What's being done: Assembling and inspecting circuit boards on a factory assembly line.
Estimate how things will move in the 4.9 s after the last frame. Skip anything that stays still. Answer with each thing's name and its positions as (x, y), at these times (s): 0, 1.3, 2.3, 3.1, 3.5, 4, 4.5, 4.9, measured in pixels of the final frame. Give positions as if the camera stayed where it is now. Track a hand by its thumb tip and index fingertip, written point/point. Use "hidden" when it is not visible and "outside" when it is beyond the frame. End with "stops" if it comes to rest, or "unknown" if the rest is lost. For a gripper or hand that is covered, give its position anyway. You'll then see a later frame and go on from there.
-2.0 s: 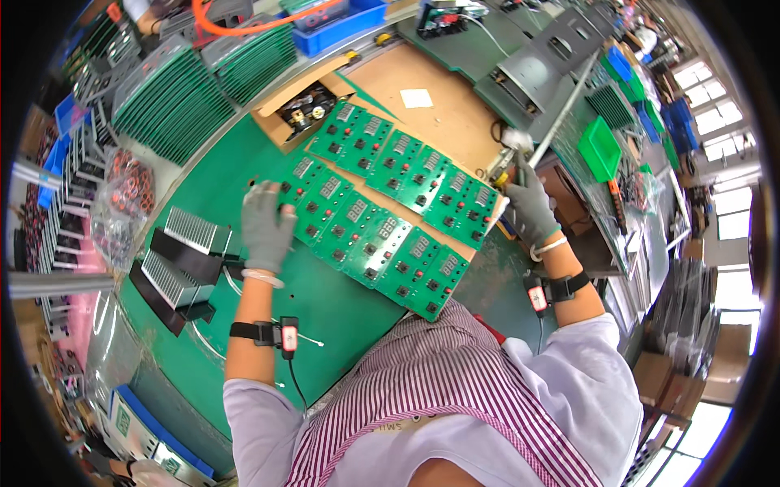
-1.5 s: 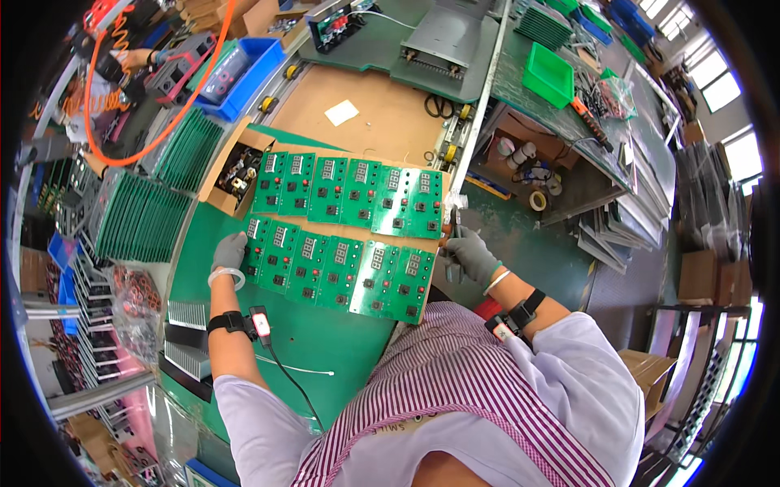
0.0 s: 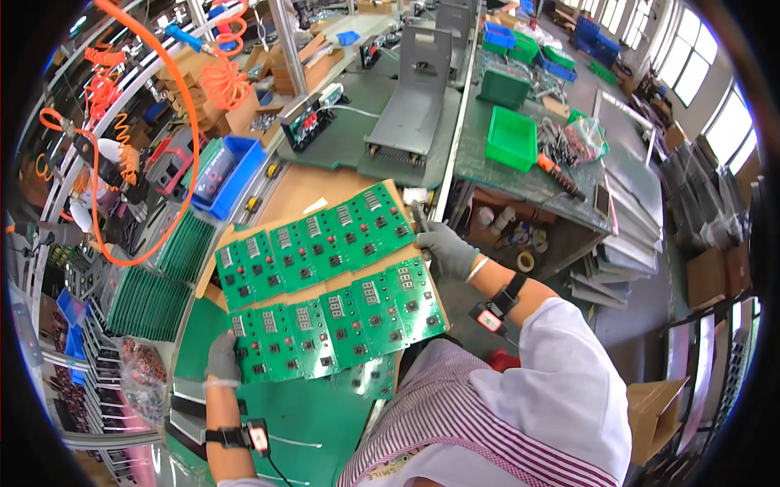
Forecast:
cardboard sheet of green circuit boards: (327, 286) (340, 228) (324, 242) (334, 233) (329, 227) stops
orange and grey utility knife: (422, 223) (311, 151) (254, 206) (261, 214) (261, 206) (270, 203) (264, 213) (260, 210)
white wad of peeled film: (416, 196) (291, 153) hidden (249, 227) (251, 218) (260, 216) (256, 226) (249, 223)
left hand: (232, 330)/(242, 326) (363, 301)/(369, 301) (402, 247)/(396, 247) (410, 229)/(409, 230) (403, 222)/(406, 222) (406, 217)/(415, 218) (398, 226)/(404, 224) (393, 229)/(400, 226)
right hand: (414, 241)/(411, 237) (327, 155)/(321, 155) (268, 202)/(259, 208) (270, 206)/(263, 216) (272, 195)/(264, 206) (278, 194)/(270, 203) (272, 203)/(266, 212) (267, 199)/(260, 206)

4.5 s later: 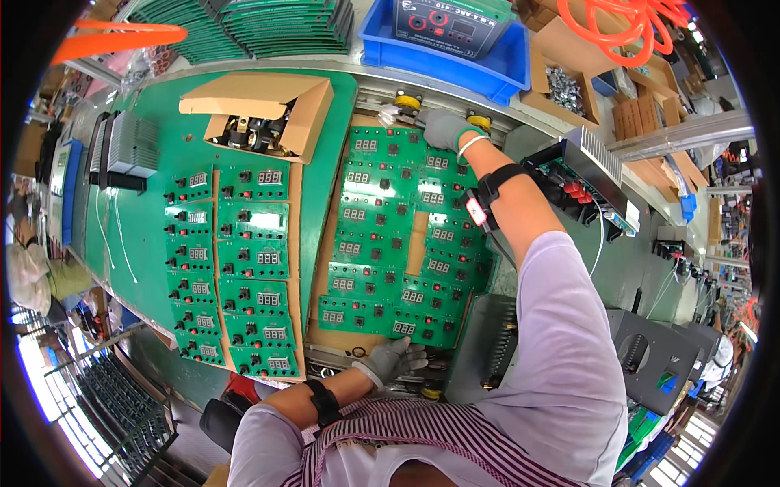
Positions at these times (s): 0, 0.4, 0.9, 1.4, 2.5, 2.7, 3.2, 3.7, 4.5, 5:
orange and grey utility knife: (414, 123) (415, 116) (432, 229) (308, 411) (314, 372) (314, 374) (304, 350) (324, 343) (307, 310) (237, 321)
white wad of peeled film: (389, 114) (389, 104) (434, 169) (300, 368) (306, 347) (304, 348) (288, 323) (307, 315) (293, 282) (208, 303)
left hand: (409, 338)/(417, 339) (402, 335)/(412, 336) (357, 363)/(365, 351) (256, 367)/(269, 328) (263, 348)/(280, 335) (262, 346)/(279, 335) (265, 348)/(282, 333) (265, 348)/(283, 333) (268, 348)/(285, 334) (265, 343)/(282, 325)
right hand: (432, 134)/(420, 125) (435, 125)/(424, 114) (428, 230)/(419, 219) (303, 436)/(308, 393) (315, 395)/(322, 382) (314, 396)/(320, 382) (304, 374)/(312, 357) (319, 370)/(333, 351) (300, 337)/(318, 317) (249, 351)/(250, 325)

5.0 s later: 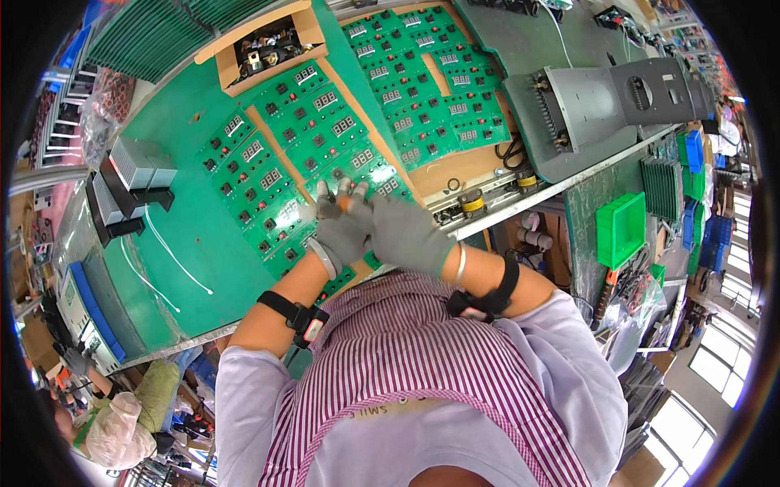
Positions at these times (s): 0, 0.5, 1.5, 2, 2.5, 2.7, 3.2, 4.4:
orange and grey utility knife: (345, 209) (379, 133) (357, 107) (364, 105) (318, 139) (345, 108) (353, 98) (340, 174)
white wad of peeled film: (307, 213) (351, 124) (331, 93) (332, 89) (318, 97) (317, 96) (317, 98) (260, 228)
left hand: (375, 234)/(380, 206) (327, 174)/(330, 144) (329, 173)/(337, 146) (330, 173)/(337, 145) (330, 171)/(338, 144) (328, 173)/(336, 146) (329, 172)/(336, 146) (250, 239)/(251, 219)
right hand: (372, 232)/(360, 201) (393, 161)/(392, 138) (372, 134)/(374, 110) (376, 132)/(378, 108) (342, 151)/(333, 127) (357, 130)/(355, 115) (366, 114)/(369, 97) (375, 196)/(332, 171)

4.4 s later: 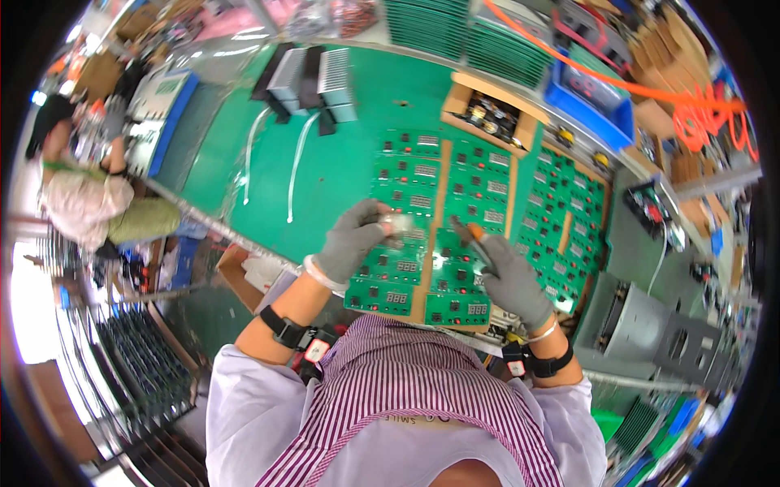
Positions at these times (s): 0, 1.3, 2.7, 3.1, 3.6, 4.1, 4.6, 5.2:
orange and grey utility knife: (477, 245) (487, 264) (490, 162) (463, 317) (410, 323) (411, 319) (409, 291) (423, 292)
left hand: (388, 226)/(395, 213) (258, 227)/(260, 223) (469, 183)/(478, 167) (403, 229)/(416, 213) (351, 310)/(382, 300) (351, 308)/(381, 296) (351, 306)/(381, 298) (370, 277)/(393, 263)
right hand: (483, 277)/(475, 239) (474, 283)/(490, 254) (485, 189)/(497, 157) (455, 337)/(470, 305) (399, 348)/(414, 328) (400, 341)/(415, 325) (396, 317)/(410, 296) (406, 316)/(429, 297)

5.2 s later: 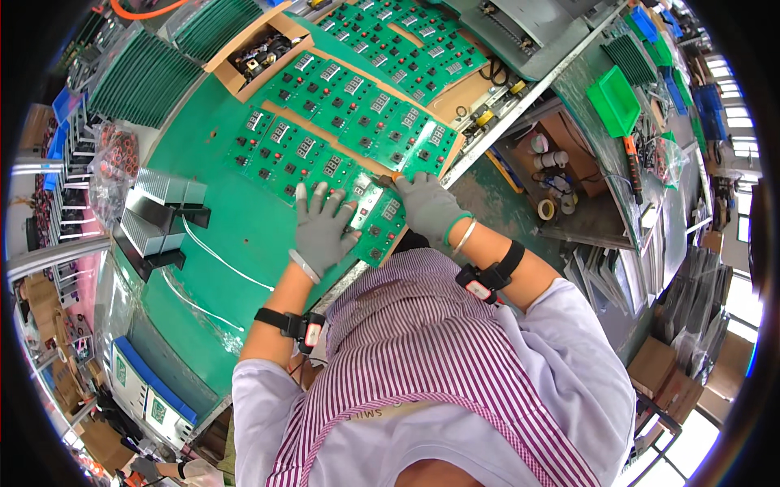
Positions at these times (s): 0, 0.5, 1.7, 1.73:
orange and grey utility knife: (395, 186) (360, 220) (332, 152) (332, 151)
right hand: (412, 213)/(403, 183) (391, 233)/(370, 210) (345, 181)/(339, 158) (346, 177)/(341, 155)

